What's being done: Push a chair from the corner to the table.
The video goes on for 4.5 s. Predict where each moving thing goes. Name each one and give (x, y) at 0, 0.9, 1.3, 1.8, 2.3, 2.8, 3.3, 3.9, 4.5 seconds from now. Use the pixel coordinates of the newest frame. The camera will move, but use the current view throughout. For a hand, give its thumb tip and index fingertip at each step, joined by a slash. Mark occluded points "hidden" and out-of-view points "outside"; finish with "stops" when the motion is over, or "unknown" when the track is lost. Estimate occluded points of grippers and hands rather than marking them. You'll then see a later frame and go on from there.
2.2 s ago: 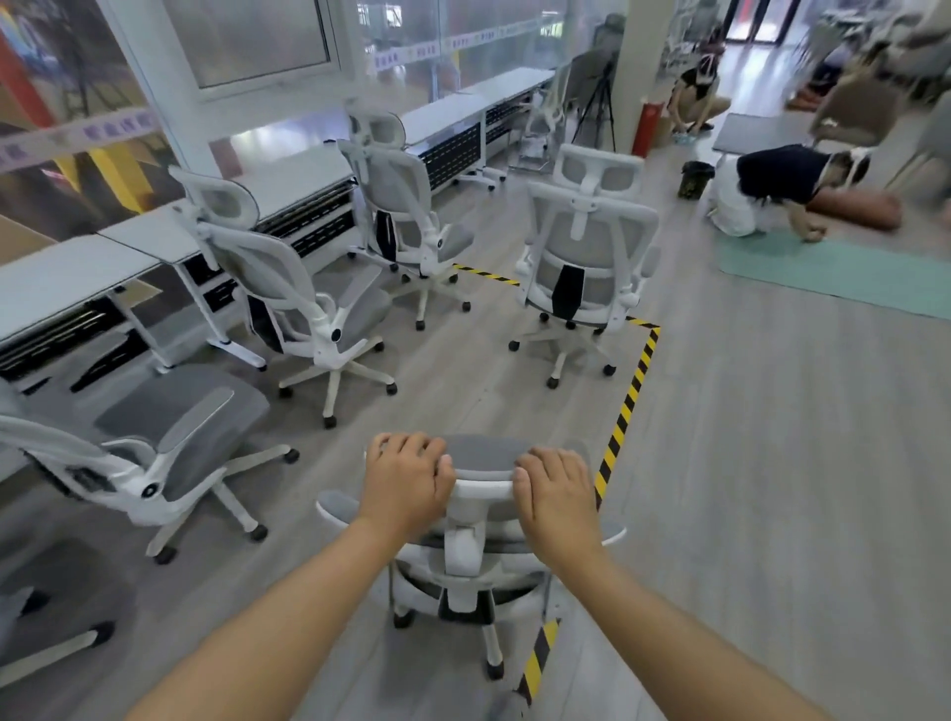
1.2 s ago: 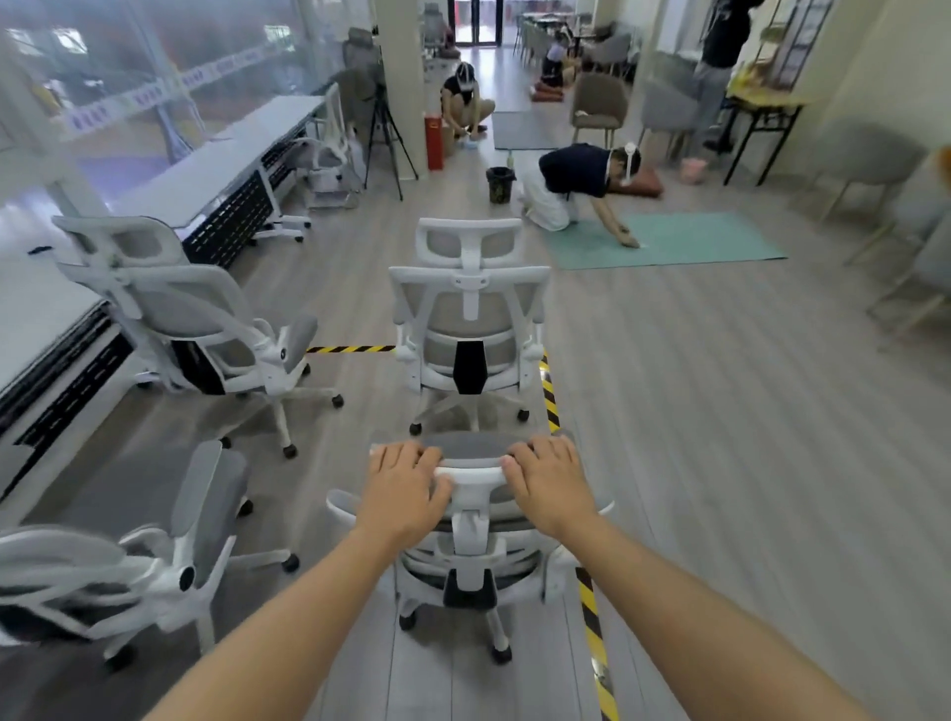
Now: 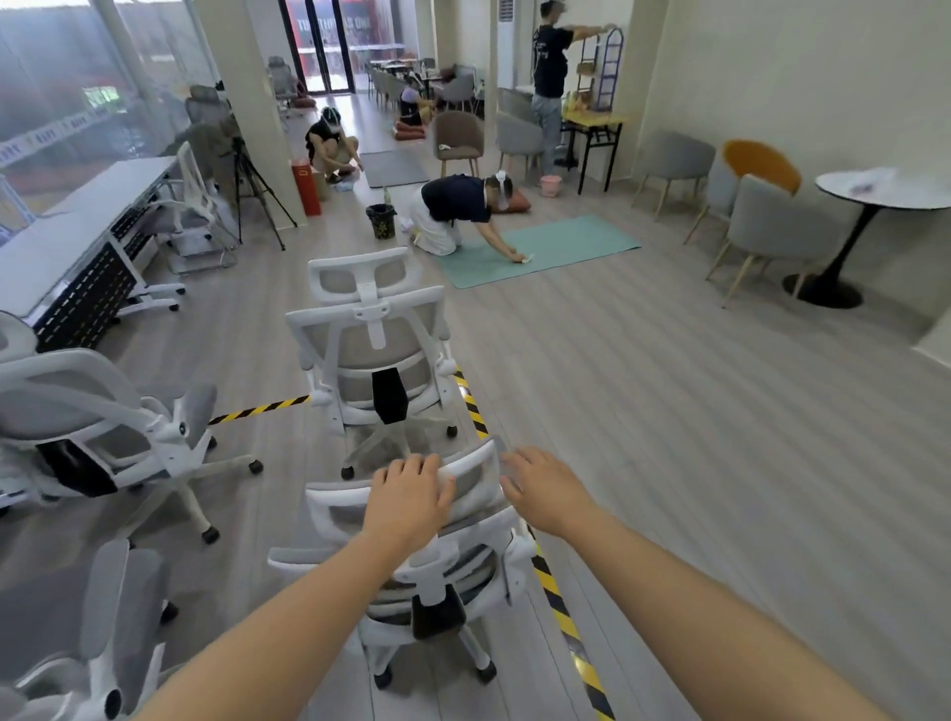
left hand: (446, 477)/(436, 471) outside unknown
right hand: (506, 475)/(501, 456) outside unknown

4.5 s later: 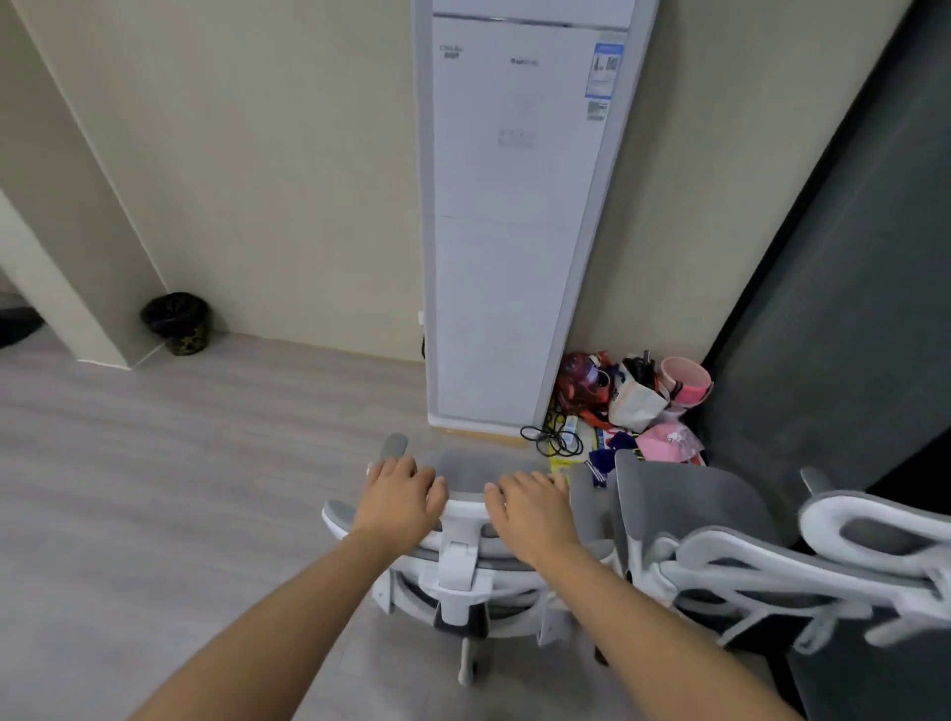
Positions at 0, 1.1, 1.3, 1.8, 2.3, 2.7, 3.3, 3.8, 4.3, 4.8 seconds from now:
white office chair with grey seat: (467, 559) outside outside hidden hidden hidden hidden hidden hidden hidden
left hand: (433, 480)/(419, 501) outside unknown
right hand: (497, 485)/(509, 509) outside unknown

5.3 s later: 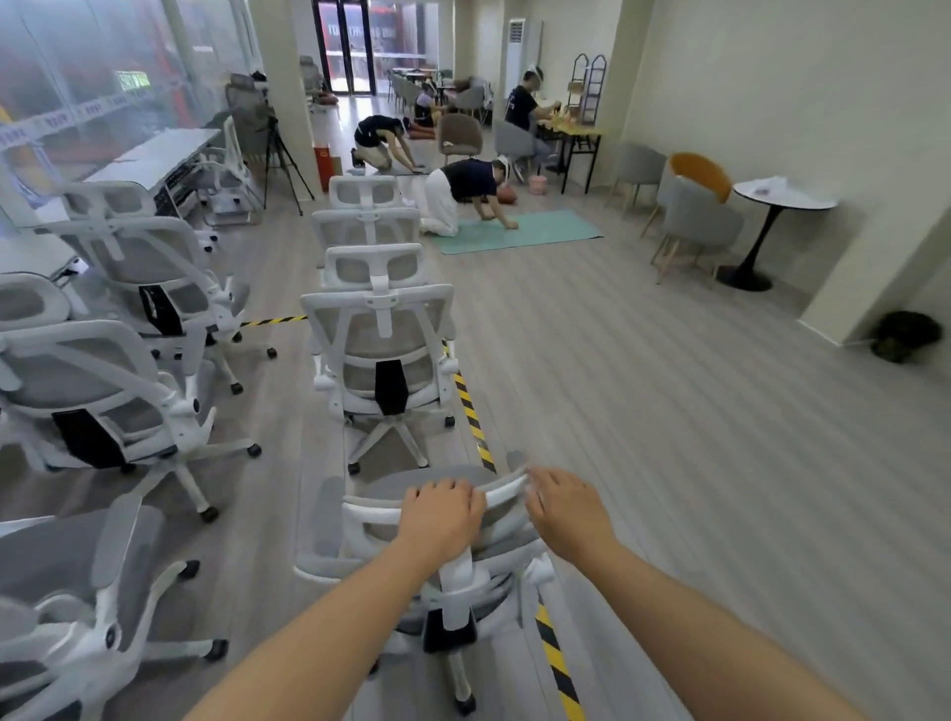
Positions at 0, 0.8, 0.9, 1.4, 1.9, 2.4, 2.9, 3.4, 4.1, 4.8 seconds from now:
left hand: (475, 490)/(466, 503) outside outside outside outside unknown
right hand: (531, 485)/(530, 481) outside outside outside unknown

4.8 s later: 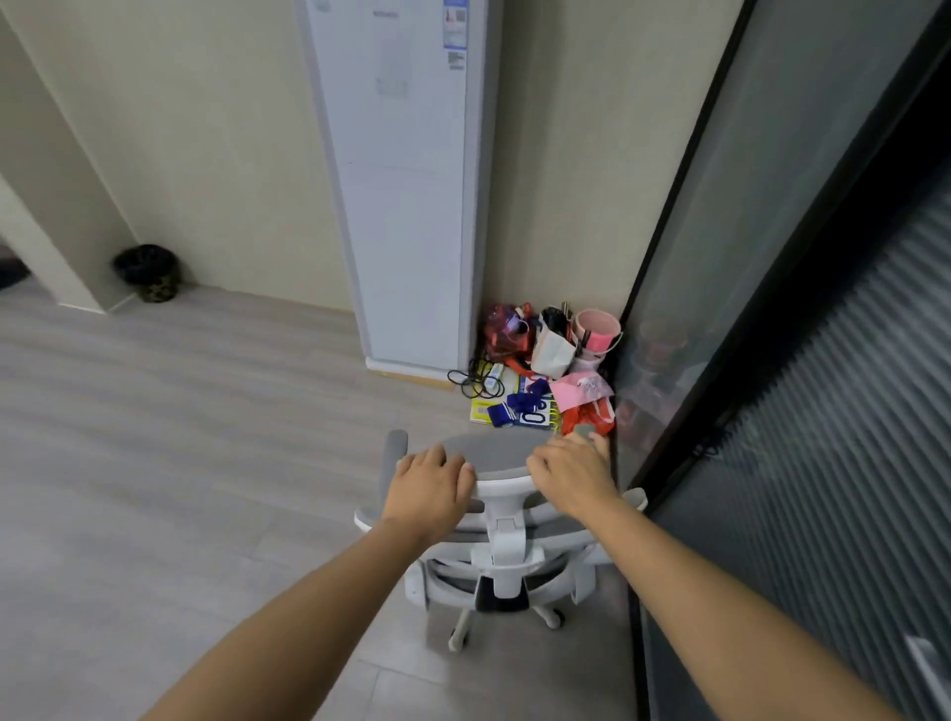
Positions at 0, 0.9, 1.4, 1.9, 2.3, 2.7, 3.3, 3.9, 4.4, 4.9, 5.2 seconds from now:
white office chair with grey seat: (502, 535) outside outside outside hidden hidden hidden hidden hidden outside outside
left hand: (465, 466)/(456, 481) outside unknown
right hand: (541, 453)/(541, 470) outside unknown

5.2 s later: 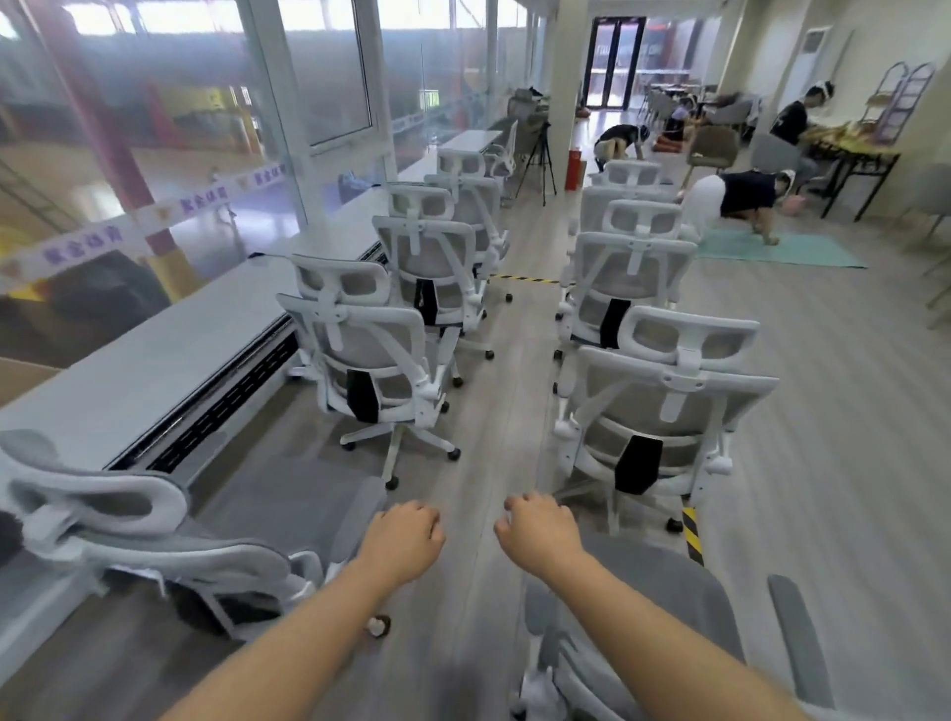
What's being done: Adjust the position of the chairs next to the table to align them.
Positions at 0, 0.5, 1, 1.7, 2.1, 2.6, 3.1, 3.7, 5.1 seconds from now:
white office chair with grey seat: (470, 205) (470, 205) (470, 205) (470, 205) (470, 205) (470, 205) (475, 202) (475, 212) (496, 206)
left hand: (435, 520)/(431, 525) (409, 396)/(407, 406) (465, 274)/(462, 282) (488, 207)/(488, 213) (502, 191)/(500, 196) (503, 164)/(500, 170) (486, 148)/(483, 151) (461, 148)/(456, 156) (500, 150)/(499, 154)
right hand: (504, 516)/(509, 511) (463, 404)/(470, 409) (498, 283)/(502, 288) (504, 207)/(507, 212) (519, 184)/(520, 189) (519, 163)/(519, 167) (503, 149)/(501, 152) (472, 155)/(465, 151) (512, 147)/(509, 153)

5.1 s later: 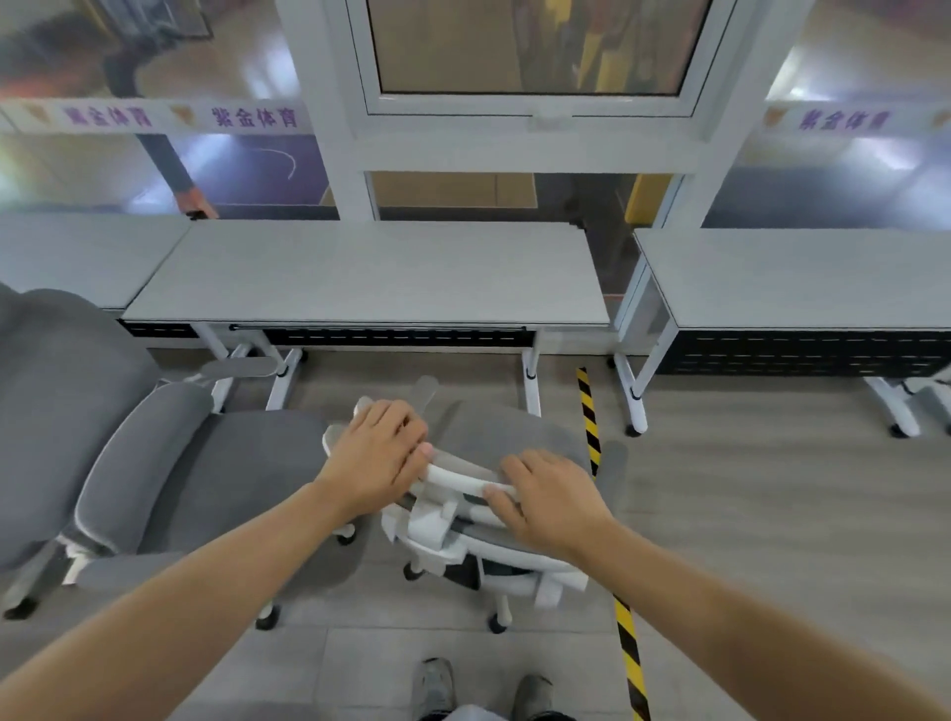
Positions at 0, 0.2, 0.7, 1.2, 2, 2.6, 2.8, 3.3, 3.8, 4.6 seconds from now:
white office chair with grey seat: (473, 513) (480, 520) (507, 524) (522, 507) stops
left hand: (423, 440)/(411, 445) (432, 446)/(419, 462) (486, 453)/(464, 476) (505, 429)/(481, 451) (501, 428)/(480, 451) (504, 424)/(485, 446) (502, 423)/(484, 444) (511, 418)/(491, 440) (506, 426)/(482, 448) (513, 419)/(481, 439)
right hand: (489, 487)/(512, 483) (507, 469)/(534, 479) (546, 454)/(576, 485) (565, 430)/(595, 461) (563, 433)/(594, 460) (566, 431)/(594, 459) (564, 430)/(594, 457) (569, 423)/(594, 450) (565, 429)/(594, 456) (562, 430)/(584, 450)

